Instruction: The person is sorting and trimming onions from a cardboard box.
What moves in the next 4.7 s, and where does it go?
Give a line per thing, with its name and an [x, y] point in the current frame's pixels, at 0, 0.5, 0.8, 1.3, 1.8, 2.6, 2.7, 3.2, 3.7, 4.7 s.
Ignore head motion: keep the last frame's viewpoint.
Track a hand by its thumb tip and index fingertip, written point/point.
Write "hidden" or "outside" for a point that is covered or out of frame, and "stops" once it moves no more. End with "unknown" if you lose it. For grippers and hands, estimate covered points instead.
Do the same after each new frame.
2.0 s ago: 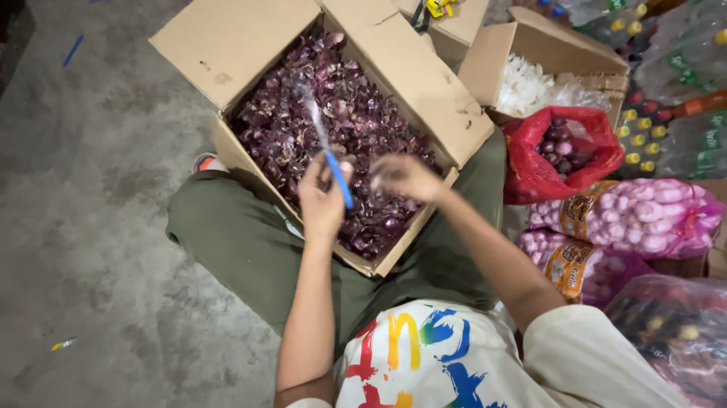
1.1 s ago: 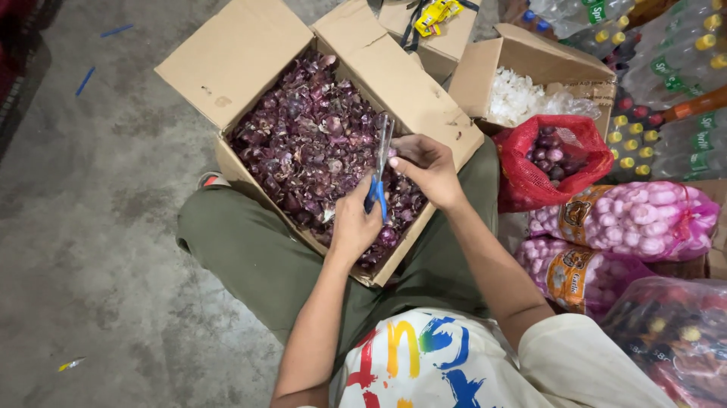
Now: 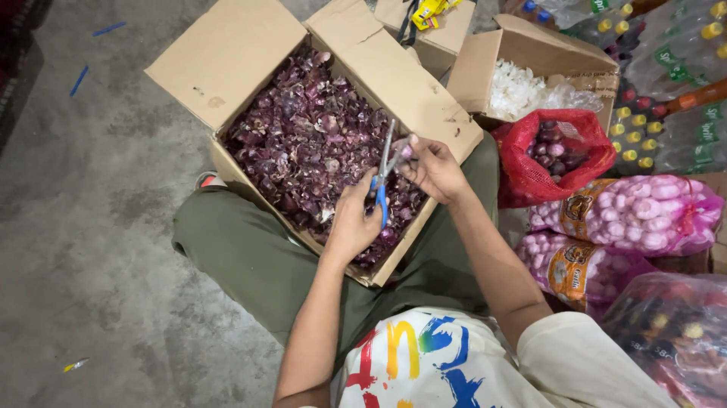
blue-handled scissors: [382, 175] [388, 177] [388, 176] [393, 184] [352, 164] [382, 170] [383, 170] [363, 164] [350, 164] [320, 162]
small red onion: [406, 151] [406, 162] [404, 162] [409, 169] [374, 176] [403, 146] [400, 146] [390, 158] [372, 181] [355, 172]
left hand: [381, 202]/[374, 169] [381, 208]/[376, 168] [379, 203]/[382, 177] [380, 210]/[383, 171] [379, 186]/[367, 163] [379, 201]/[371, 164] [379, 200]/[374, 164] [388, 195]/[379, 169] [375, 185]/[363, 165] [362, 176]/[348, 161]
right hand: [418, 140]/[402, 145] [406, 149]/[397, 162] [409, 147]/[404, 161] [402, 154]/[403, 173] [386, 169]/[381, 166] [418, 142]/[404, 142] [416, 148]/[403, 145] [399, 160]/[392, 146] [383, 182]/[379, 173] [393, 169]/[393, 162]

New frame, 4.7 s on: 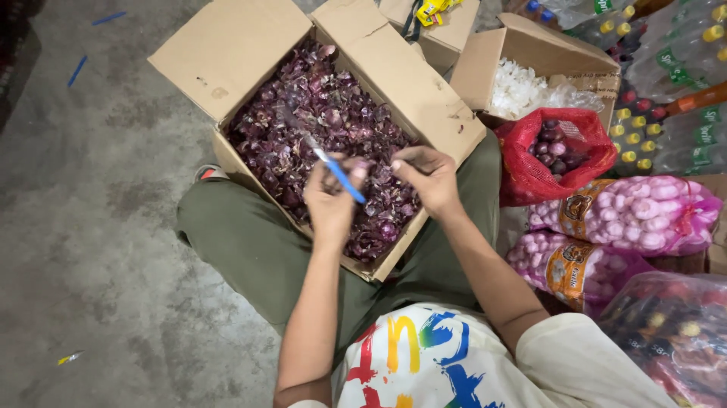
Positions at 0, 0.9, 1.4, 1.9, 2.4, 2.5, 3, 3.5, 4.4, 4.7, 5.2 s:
blue-handled scissors: [324, 158] [335, 159] [317, 156] [301, 155] [375, 171] [392, 172] [359, 160] [351, 160] [340, 160] [331, 158] [342, 162]
red onion: hidden hidden hidden hidden [405, 138] [410, 134] [404, 153] [381, 170] [372, 171] [366, 170] [379, 174]
left hand: [366, 172]/[352, 156] [362, 172]/[355, 161] [347, 168]/[339, 158] [329, 163]/[322, 153] [382, 188]/[370, 167] [393, 196]/[385, 169] [381, 181]/[367, 159] [378, 181]/[361, 156] [374, 181]/[349, 157] [365, 174]/[349, 157] [374, 182]/[357, 159]
right hand: [396, 166]/[396, 158] [593, 124]/[579, 126] [531, 134]/[539, 127] [336, 215]/[339, 213] [421, 141]/[400, 125] [428, 138]/[411, 120] [405, 166]/[398, 135] [391, 176]/[381, 159] [390, 175]/[389, 171] [413, 154]/[408, 153] [384, 192]/[382, 164]

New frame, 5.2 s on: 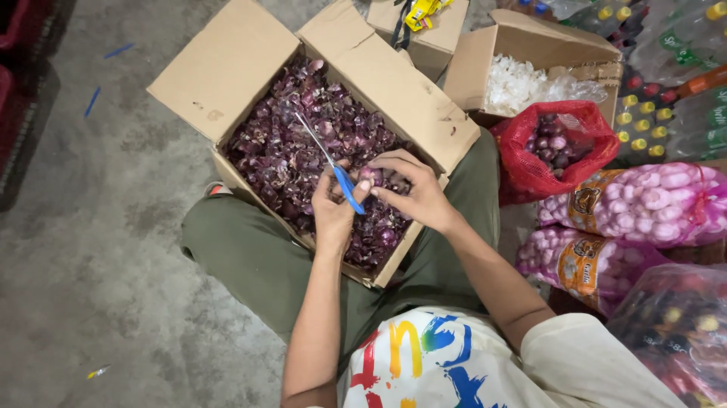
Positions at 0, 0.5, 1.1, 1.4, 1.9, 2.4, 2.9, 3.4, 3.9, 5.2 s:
blue-handled scissors: [334, 167] [327, 168] [325, 167] [320, 166] [319, 168] [314, 170] [372, 175] [386, 176] stops
red onion: [370, 176] [364, 170] [363, 173] [360, 168] [366, 169] [361, 168] [408, 142] [403, 155] [409, 149] [412, 152]
left hand: [367, 184]/[350, 162] [367, 185]/[337, 160] [356, 183]/[340, 161] [349, 179]/[338, 162] [362, 183]/[341, 163] [364, 183]/[339, 163] [386, 201]/[362, 168] [383, 212]/[370, 165] [387, 209]/[387, 175] [387, 213]/[375, 165]
right hand: [376, 194]/[372, 166] [379, 180]/[382, 170] [393, 170]/[398, 164] [369, 191]/[377, 155] [380, 179]/[380, 165] [390, 163]/[389, 151] [421, 149]/[407, 126] [415, 159]/[403, 143] [427, 151]/[409, 135] [426, 134]/[406, 146]

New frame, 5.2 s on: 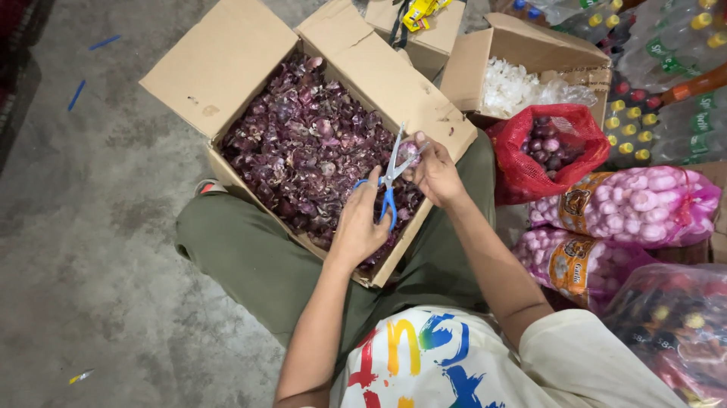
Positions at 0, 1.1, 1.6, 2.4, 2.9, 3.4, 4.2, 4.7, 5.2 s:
blue-handled scissors: [389, 178] [397, 182] [400, 187] [395, 192] [376, 169] [348, 162] [285, 157] [290, 153] [293, 156]
red onion: [410, 152] [414, 158] [415, 162] [420, 172] [407, 145] [489, 124] hidden hidden hidden
left hand: [386, 212]/[374, 165] [390, 214]/[393, 176] [385, 215]/[390, 176] [371, 210]/[387, 177] [382, 199]/[366, 160] [368, 188]/[345, 162] [318, 171]/[287, 159] [319, 170]/[289, 156] [322, 173]/[296, 156]
right hand: [424, 134]/[404, 146] [424, 136]/[408, 149] [415, 141]/[413, 157] [410, 159]/[411, 180] [424, 129]/[395, 139] [475, 124]/[481, 111] [358, 269]/[338, 256] [389, 250]/[376, 237] [370, 140]/[364, 100]

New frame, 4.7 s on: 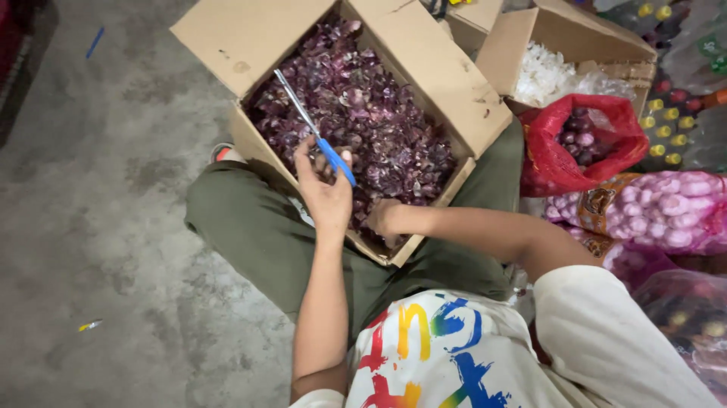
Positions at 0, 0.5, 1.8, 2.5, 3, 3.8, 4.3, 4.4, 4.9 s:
blue-handled scissors: [318, 135] [322, 138] [403, 156] [402, 157] [402, 157] [396, 154] [361, 145] [362, 148] [363, 153]
small dark red onion: hidden hidden [418, 125] [428, 119] [421, 134] [420, 130] [403, 161] [400, 167] [398, 174]
left hand: [347, 155]/[317, 138] [351, 159]/[324, 139] [401, 189]/[392, 150] [399, 190]/[392, 146] [398, 188]/[392, 150] [399, 187]/[388, 146] [390, 172]/[374, 143] [390, 172]/[376, 146] [389, 172]/[380, 153]
right hand: [402, 242]/[389, 228] [400, 128]/[398, 86] [428, 130]/[418, 110] [445, 125]/[429, 109] [420, 146]/[428, 127] [436, 137]/[420, 117] [401, 174]/[399, 148] [397, 182]/[394, 155] [395, 189]/[392, 163]

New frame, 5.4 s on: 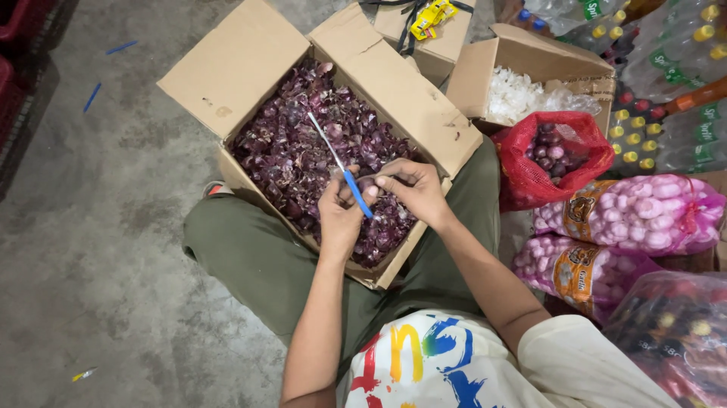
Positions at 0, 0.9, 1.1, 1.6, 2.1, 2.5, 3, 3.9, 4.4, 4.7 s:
blue-handled scissors: [344, 170] [337, 169] [337, 171] [343, 174] [338, 172] [330, 172] [331, 171] [363, 176] [345, 172] [336, 172]
small dark red onion: [368, 185] [375, 187] [379, 191] [379, 183] [381, 182] [374, 188] [377, 186] [396, 165] [373, 188] [368, 189]
left hand: [375, 192]/[360, 170] [365, 190]/[350, 168] [367, 192]/[354, 171] [373, 196]/[359, 176] [370, 196]/[353, 172] [365, 193]/[347, 171] [364, 193]/[348, 171] [388, 205]/[378, 178] [371, 192]/[362, 173] [368, 193]/[355, 171]
right hand: [380, 183]/[379, 178] [379, 203]/[369, 173] [381, 205]/[376, 183] [379, 194]/[378, 177] [386, 185]/[381, 160] [381, 192]/[372, 181] [389, 191]/[379, 157] [397, 173]/[393, 152] [378, 205]/[374, 186] [377, 207]/[376, 180]

